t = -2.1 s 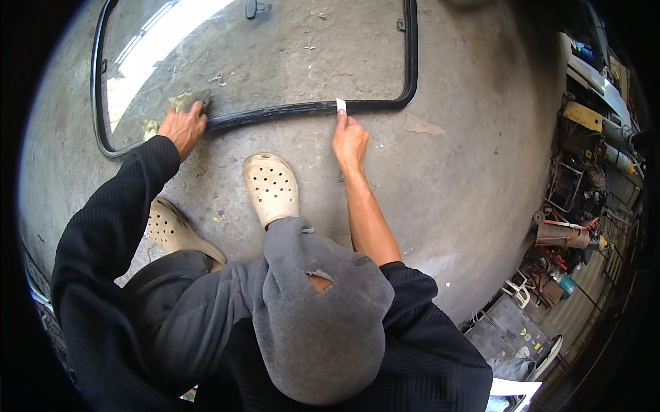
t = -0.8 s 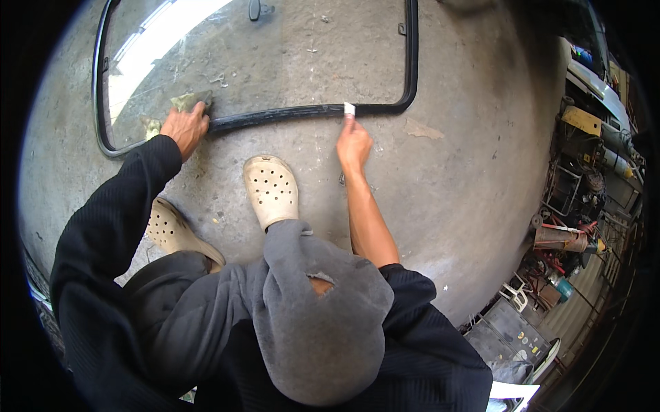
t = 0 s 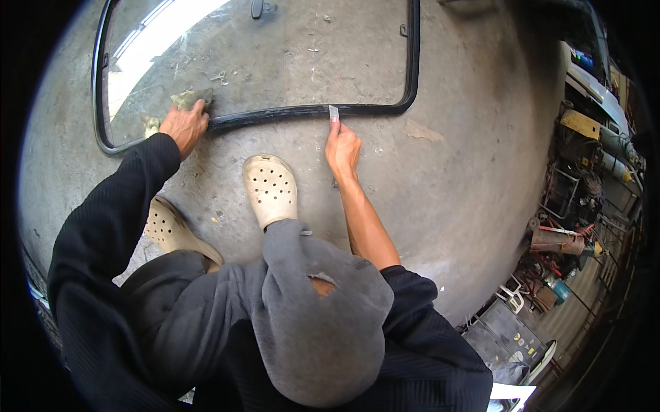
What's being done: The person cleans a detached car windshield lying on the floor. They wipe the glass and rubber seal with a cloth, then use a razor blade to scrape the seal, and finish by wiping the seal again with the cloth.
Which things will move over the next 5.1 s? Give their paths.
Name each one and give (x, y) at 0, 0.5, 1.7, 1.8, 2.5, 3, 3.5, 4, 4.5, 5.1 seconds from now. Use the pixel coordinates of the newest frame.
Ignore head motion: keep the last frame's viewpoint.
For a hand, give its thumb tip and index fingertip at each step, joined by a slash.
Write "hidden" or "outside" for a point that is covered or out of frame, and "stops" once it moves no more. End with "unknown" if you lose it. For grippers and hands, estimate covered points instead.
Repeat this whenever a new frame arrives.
right hand: (343, 117)/(339, 130) (344, 118)/(338, 129) (347, 113)/(344, 127) (345, 114)/(342, 128) (329, 113)/(330, 128) (334, 110)/(333, 123) (334, 113)/(333, 126) (338, 114)/(334, 129) (345, 114)/(342, 128) (338, 115)/(335, 130)

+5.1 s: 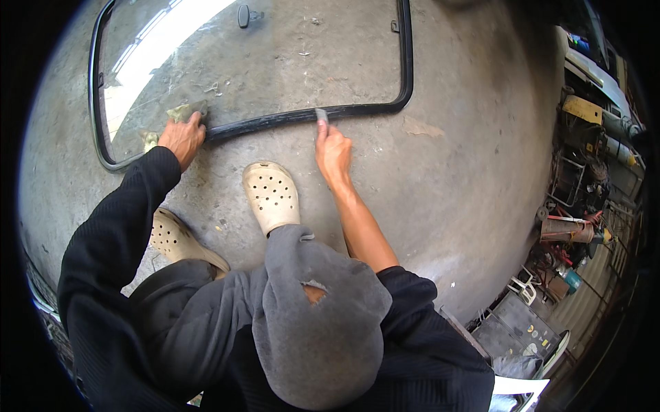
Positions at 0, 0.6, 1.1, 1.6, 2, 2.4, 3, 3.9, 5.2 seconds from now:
utility knife with razor blade: (328, 149) (342, 145) (352, 142) (366, 138) (404, 137) (339, 147) (330, 150) (331, 144) (302, 156)
left hand: (189, 138)/(194, 130) (188, 139)/(195, 129) (194, 136)/(193, 131) (200, 133)/(198, 129) (196, 143)/(199, 124) (201, 145)/(194, 128) stops
right hand: (335, 117)/(334, 132) (339, 117)/(337, 131) (348, 112)/(347, 125) (350, 113)/(352, 126) (382, 119)/(392, 126) (329, 118)/(336, 131) (326, 115)/(326, 131) (317, 115)/(322, 131) (292, 123)/(298, 140)

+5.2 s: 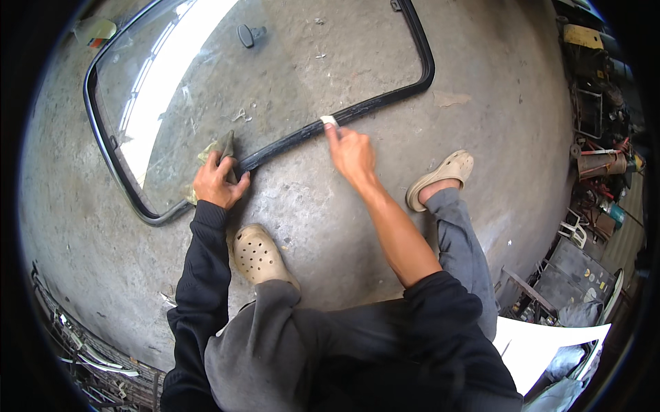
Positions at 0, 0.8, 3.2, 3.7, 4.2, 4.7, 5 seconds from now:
utility knife with razor blade: (349, 154) (344, 156) (332, 164) (331, 164) (319, 169) (319, 168) (297, 180)
right hand: (329, 126)/(339, 141) (336, 119)/(336, 137) (316, 139)/(321, 148) (317, 130)/(319, 143) (309, 135)/(314, 151) (300, 137)/(304, 153) (285, 146)/(290, 160)

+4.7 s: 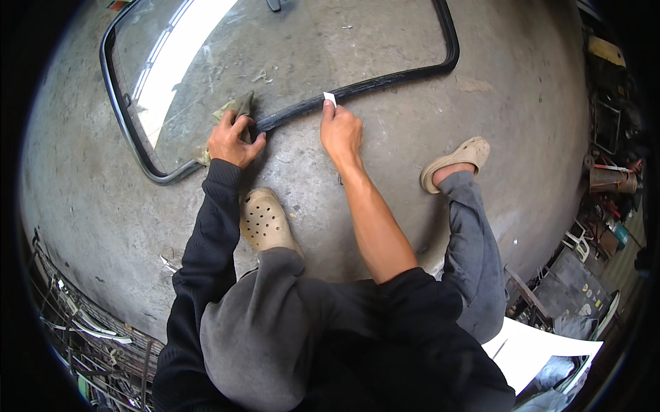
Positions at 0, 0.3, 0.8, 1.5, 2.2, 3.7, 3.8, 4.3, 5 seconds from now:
dirty yellow-green cloth: (229, 114) (230, 113) (230, 115) (325, 130) (344, 146) (394, 142) (395, 115) (374, 106) (405, 98)
utility knife with razor blade: (336, 139) (313, 149) (308, 148) (355, 175) stops
left hand: (260, 134)/(249, 124) (261, 135)/(250, 125) (261, 134)/(250, 124) (313, 141)/(306, 92) (349, 157)/(342, 134) (270, 123)/(267, 116) (221, 112)/(217, 106) (209, 118)/(203, 110) (214, 116)/(207, 109)
right hand: (319, 105)/(322, 122) (303, 113)/(308, 128) (288, 117)/(292, 131) (361, 114)/(341, 115) (366, 127)/(350, 125) (398, 109)/(402, 102) (401, 97)/(409, 81) (371, 102)/(375, 89) (394, 95)/(399, 78)

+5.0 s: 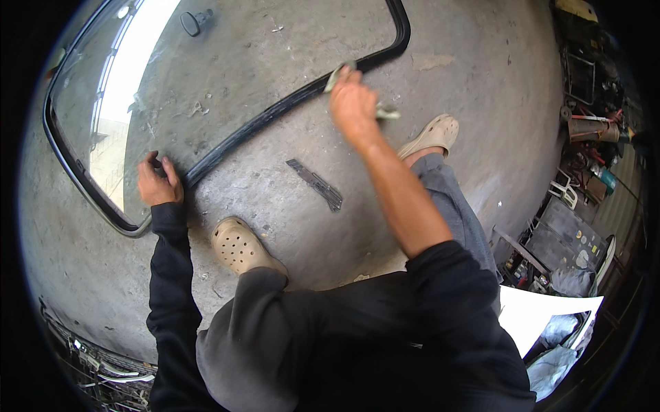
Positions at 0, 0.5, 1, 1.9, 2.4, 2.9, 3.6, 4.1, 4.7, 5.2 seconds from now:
dirty yellow-green cloth: (356, 93) (328, 122) (343, 111) (339, 111) (339, 109) (326, 131) (333, 121) (333, 121) (336, 115) (356, 96)
right hand: (343, 92)/(347, 71) (324, 103)/(334, 92) (325, 105)/(338, 88) (319, 107)/(328, 86) (312, 109)/(321, 81) (310, 122)/(319, 99) (307, 109)/(321, 98) (308, 117)/(320, 99) (326, 94)/(338, 87) (360, 87)/(370, 71)

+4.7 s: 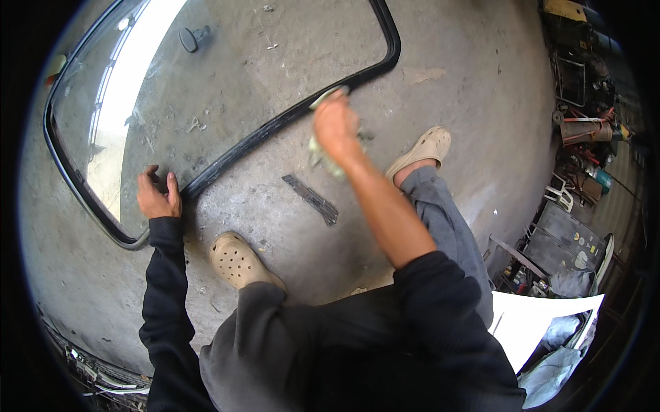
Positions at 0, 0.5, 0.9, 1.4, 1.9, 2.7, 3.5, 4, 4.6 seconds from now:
dirty yellow-green cloth: (329, 130) (349, 110) (369, 103) (331, 116) (318, 126) (293, 147) (285, 158) (289, 154) (263, 167)
right hand: (319, 109)/(330, 102) (351, 102)/(361, 86) (372, 90)/(377, 77) (335, 108)/(342, 91) (300, 131)/(300, 104) (274, 141)/(282, 125) (270, 149)/(278, 139) (271, 141)/(280, 130) (256, 156)/(264, 145)

